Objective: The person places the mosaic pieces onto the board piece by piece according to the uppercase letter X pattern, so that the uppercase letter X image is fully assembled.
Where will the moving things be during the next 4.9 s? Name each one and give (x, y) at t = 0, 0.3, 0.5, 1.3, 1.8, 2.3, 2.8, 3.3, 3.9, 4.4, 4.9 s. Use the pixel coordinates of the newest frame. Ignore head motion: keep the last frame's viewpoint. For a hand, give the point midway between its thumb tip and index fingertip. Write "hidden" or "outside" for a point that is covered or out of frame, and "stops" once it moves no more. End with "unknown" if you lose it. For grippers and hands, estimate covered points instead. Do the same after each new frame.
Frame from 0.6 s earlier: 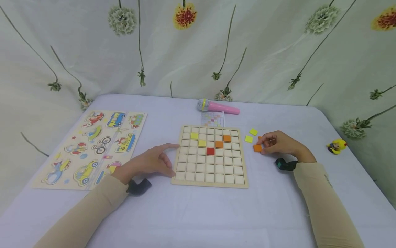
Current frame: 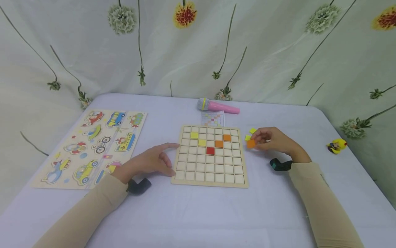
orange square mosaic tile: (251, 144) (244, 142) (239, 141) (220, 149) (206, 155) (201, 157) stops
right hand: (245, 144) (238, 142) (233, 142) (214, 150) (201, 156) (197, 159) (197, 158) (213, 151) (241, 135) (242, 137) (244, 141)

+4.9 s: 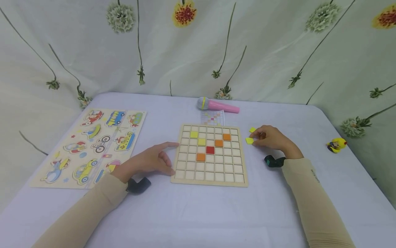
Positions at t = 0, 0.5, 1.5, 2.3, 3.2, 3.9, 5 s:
yellow square mosaic tile: (249, 141) (247, 136) (226, 150) (220, 158) stops
right hand: (244, 141) (241, 138) (220, 151) (215, 159) (229, 146) (254, 135) (254, 142)

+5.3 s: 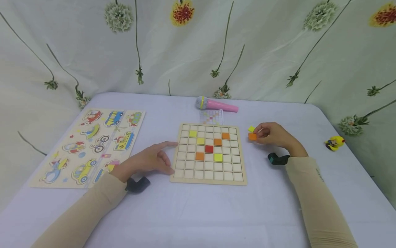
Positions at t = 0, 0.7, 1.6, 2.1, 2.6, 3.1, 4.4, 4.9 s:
orange square mosaic tile: (252, 136) (229, 138) (200, 159) (192, 163) stops
right hand: (247, 138) (225, 140) (195, 161) (187, 163) (186, 165) (197, 158) (246, 128) (245, 133)

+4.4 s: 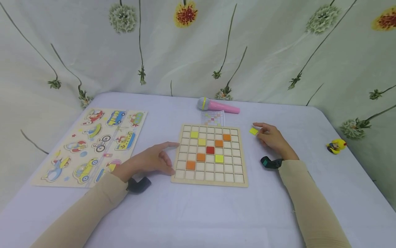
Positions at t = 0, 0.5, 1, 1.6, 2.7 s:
yellow square mosaic tile: (254, 131) (252, 134) (248, 139) (237, 150) hidden
right hand: (248, 130) (246, 135) (243, 141) (232, 152) unknown

